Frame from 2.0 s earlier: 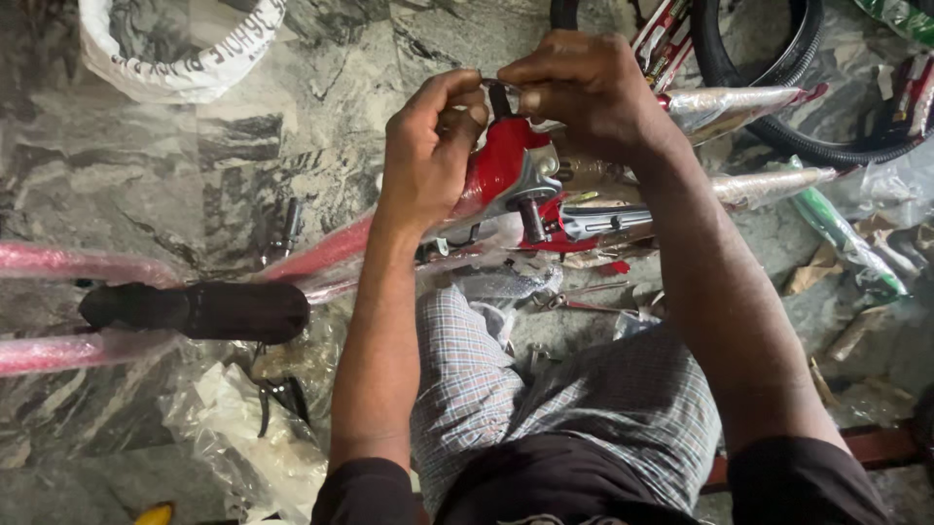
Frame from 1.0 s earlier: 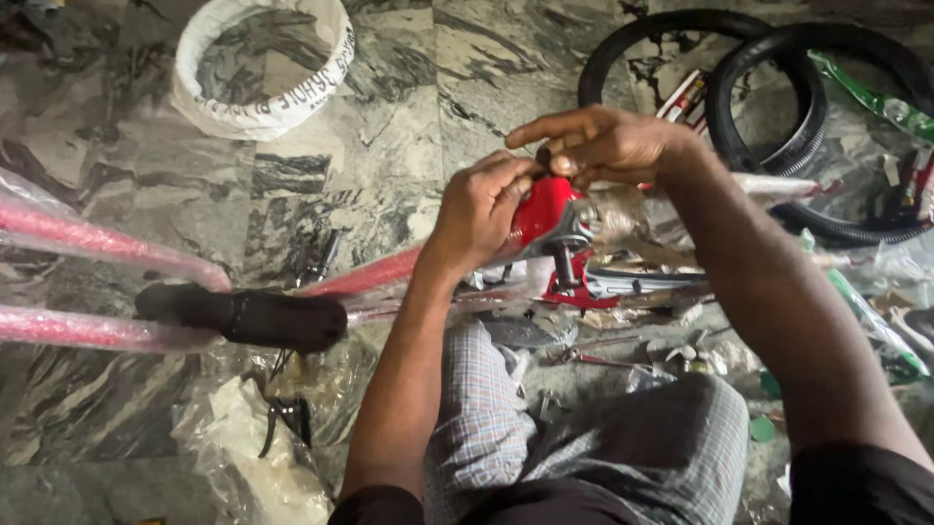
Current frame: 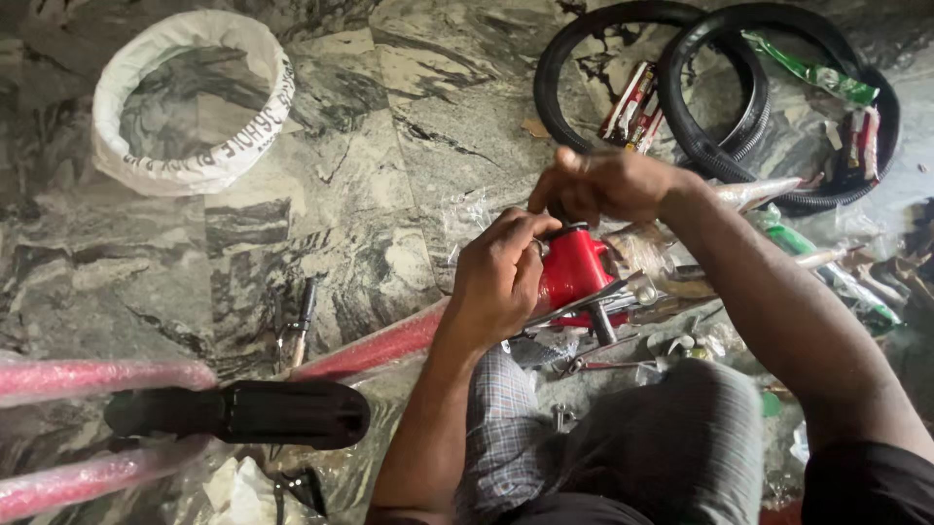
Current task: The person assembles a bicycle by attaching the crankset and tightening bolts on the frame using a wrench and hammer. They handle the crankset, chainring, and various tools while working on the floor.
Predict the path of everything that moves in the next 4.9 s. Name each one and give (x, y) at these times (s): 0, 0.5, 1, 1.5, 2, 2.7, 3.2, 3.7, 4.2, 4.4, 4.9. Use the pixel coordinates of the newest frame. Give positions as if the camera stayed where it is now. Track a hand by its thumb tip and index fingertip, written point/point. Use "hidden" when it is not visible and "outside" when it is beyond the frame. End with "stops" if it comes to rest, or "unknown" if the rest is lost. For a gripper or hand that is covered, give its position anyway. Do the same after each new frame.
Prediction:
left hand: (531, 241)/(554, 217) (518, 245)/(540, 226) (519, 251)/(541, 236) (520, 253)/(541, 237) (518, 251)/(541, 237) (520, 251)/(540, 236) (514, 253)/(529, 239) (519, 251)/(523, 245) (661, 390)/(662, 379) (639, 333)/(640, 321) (629, 327)/(631, 310)
right hand: (553, 141)/(523, 206) (557, 149)/(526, 192) (556, 178)/(518, 203) (558, 189)/(516, 206) (570, 206)/(514, 211) (556, 184)/(515, 201) (580, 234)/(516, 217) (555, 172)/(541, 170) (631, 349)/(618, 332) (600, 359)/(597, 355) (586, 361)/(580, 342)

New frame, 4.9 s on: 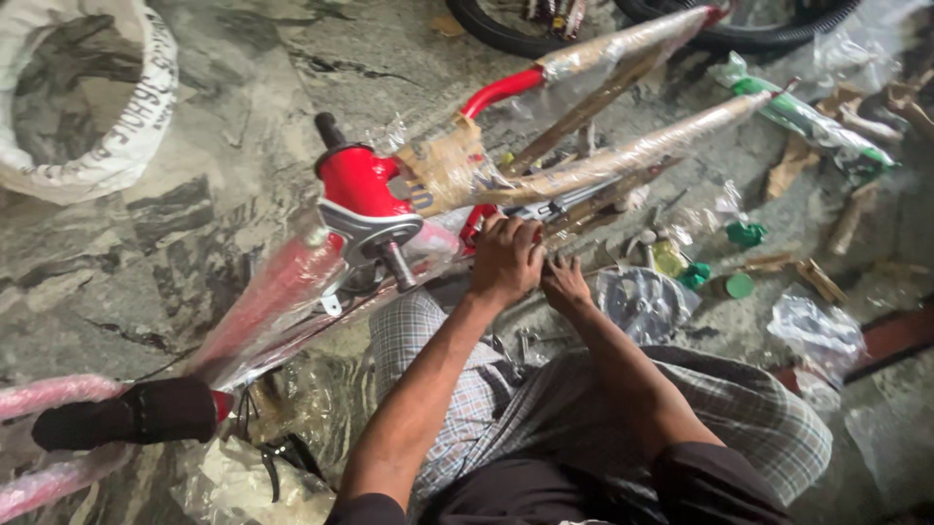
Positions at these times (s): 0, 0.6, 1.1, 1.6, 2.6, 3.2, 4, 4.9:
red-handled slip-joint pliers: hidden (558, 287) (565, 219) (549, 255) (515, 37) (487, 8) (457, 51) (256, 145)
left hand: (542, 245)/(537, 227) (520, 263)/(514, 241) (530, 276)/(542, 255) (553, 277)/(555, 269) (255, 117)/(314, 85) (444, 90)/(461, 100) (412, 124)/(448, 99) (340, 149)/(355, 129)
right hand: (547, 283)/(539, 265) (559, 294)/(557, 292) (563, 257)/(561, 237) (645, 286)/(621, 294) outside outside outside (12, 145)/(99, 174)

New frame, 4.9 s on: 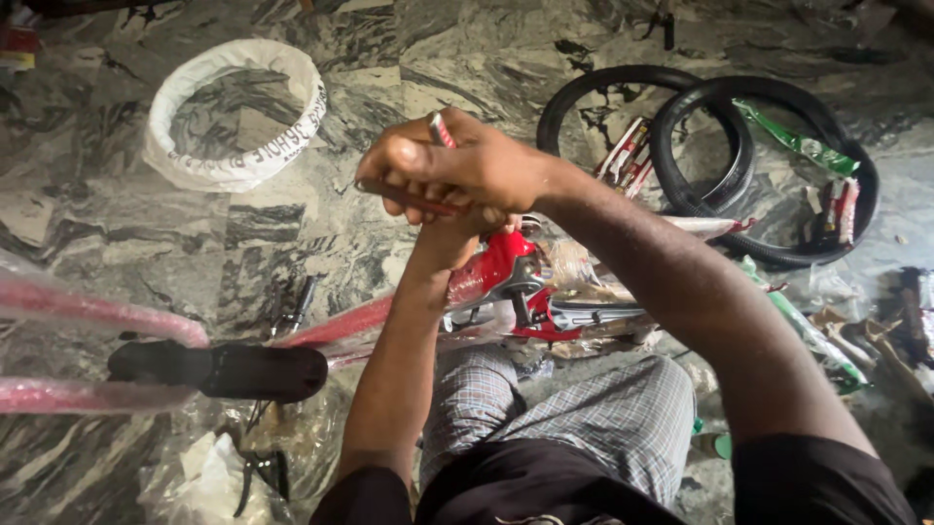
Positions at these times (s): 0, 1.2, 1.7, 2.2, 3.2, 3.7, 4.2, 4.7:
red-handled slip-joint pliers: (435, 193) (616, 182) (619, 184) (628, 187) (577, 163) (610, 173) stops
left hand: (498, 213)/(505, 204) (620, 220)/(581, 234) (613, 224)/(587, 233) (632, 230)/(595, 233) (571, 210)/(562, 196) (612, 195)/(597, 219) (627, 214)/(608, 190) (617, 213)/(601, 201)
right hand: (401, 155)/(374, 180) (725, 122)/(644, 138) (754, 136)/(668, 124) (744, 144)/(656, 144) (647, 152)/(542, 162) (742, 125)/(653, 126) (724, 108)/(638, 117) (707, 96)/(612, 138)

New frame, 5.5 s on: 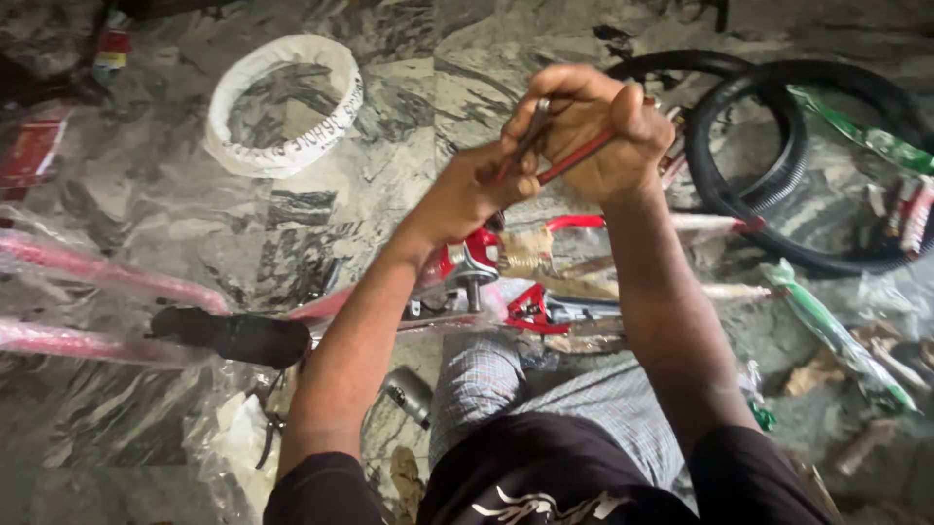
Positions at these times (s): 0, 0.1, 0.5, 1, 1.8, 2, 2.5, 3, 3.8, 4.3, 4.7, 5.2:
red-handled slip-joint pliers: (537, 160) (531, 175) (536, 198) (517, 275) (593, 275) (591, 282) (583, 400) (534, 423) (521, 421) stops
black crankset with chainring: hidden hidden hidden hidden (615, 434) (615, 434) (615, 434) (615, 434) (615, 434) (581, 427) (578, 427) (582, 415)
clear plastic crankset bag: hidden hidden hidden hidden (610, 436) (610, 436) (610, 436) (610, 436) (610, 436) (579, 430) (575, 429) (578, 414)
left hand: (531, 186)/(533, 165) (505, 168)/(512, 139) (550, 347)/(547, 334) (569, 304)/(554, 286) (589, 303)/(592, 293) (595, 300)/(612, 295) (581, 407)/(582, 399) (549, 428)/(553, 423) (553, 422)/(555, 428) (542, 430)/(545, 411) (528, 409)/(534, 407) (516, 402)/(522, 397)
right hand: (645, 88)/(540, 93) (665, 100)/(567, 90) (772, 144)/(703, 88) (783, 246)/(711, 242) (767, 331)/(739, 341) (785, 372)/(754, 368) (746, 455)/(715, 430) (595, 430)/(583, 419) (578, 445)/(601, 460) (566, 415)/(570, 415) (555, 442)/(562, 439) (554, 431)/(559, 427)

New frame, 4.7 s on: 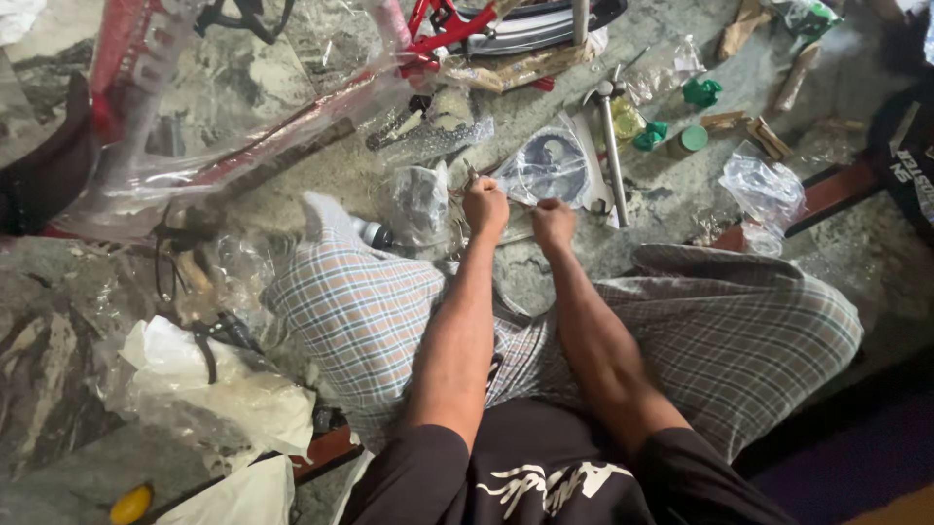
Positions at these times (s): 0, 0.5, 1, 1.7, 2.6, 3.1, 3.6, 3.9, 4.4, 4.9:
black crankset with chainring: (549, 169) (548, 158) (525, 186) (531, 204) (497, 185) (510, 217) (521, 219) (528, 252) (522, 236) (484, 222)
clear plastic crankset bag: (549, 166) (545, 153) (524, 174) (522, 135) (551, 159) (579, 144) (555, 168) (584, 177) (569, 153) (548, 137)
left hand: (491, 186)/(495, 182) (475, 184)/(480, 178) (486, 153)/(486, 163) (542, 135)/(531, 132) (543, 170)/(531, 158) (552, 174)/(534, 167) (544, 205)/(526, 189) (560, 233)/(550, 221) (558, 203)/(532, 201) (522, 191)/(519, 193)
right hand: (531, 199)/(536, 194) (525, 195)/(528, 189) (528, 157)/(533, 169) (578, 131)/(584, 115) (629, 128)/(626, 134) (582, 133)/(570, 123) (560, 147)/(579, 152) (592, 133)/(583, 154) (659, 110)/(668, 99) (552, 156)/(557, 152)

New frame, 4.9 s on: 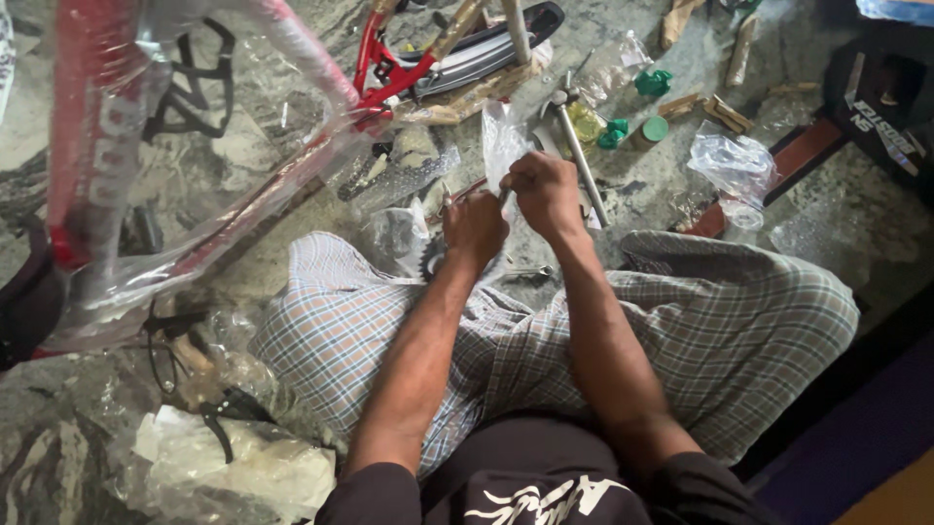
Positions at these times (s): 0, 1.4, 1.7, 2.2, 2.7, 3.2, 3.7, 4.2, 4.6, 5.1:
black crankset with chainring: (460, 251) (459, 245) (467, 239) (493, 223) (509, 228) (503, 209) (514, 178) stops
clear plastic crankset bag: (501, 160) (479, 157) (486, 157) (469, 160) (509, 206) (503, 203) (510, 207) (525, 146) (787, 140) (697, 151)
left hand: (491, 212)/(490, 214) (498, 205)/(494, 206) (502, 206)/(493, 206) (508, 178)/(490, 183) (511, 198)/(481, 204) (492, 215)/(481, 225) (485, 189)/(489, 180) (518, 183)/(524, 169) (512, 177)/(505, 172) (473, 170)/(475, 166)
right hand: (510, 176)/(513, 172) (519, 169)/(514, 162) (520, 161)/(523, 161) (541, 157)/(537, 159) (534, 209)/(527, 215) (533, 200)/(530, 202) (550, 189)/(549, 184) (529, 216)/(532, 174) (695, 181)/(741, 176) (516, 213)/(516, 201)

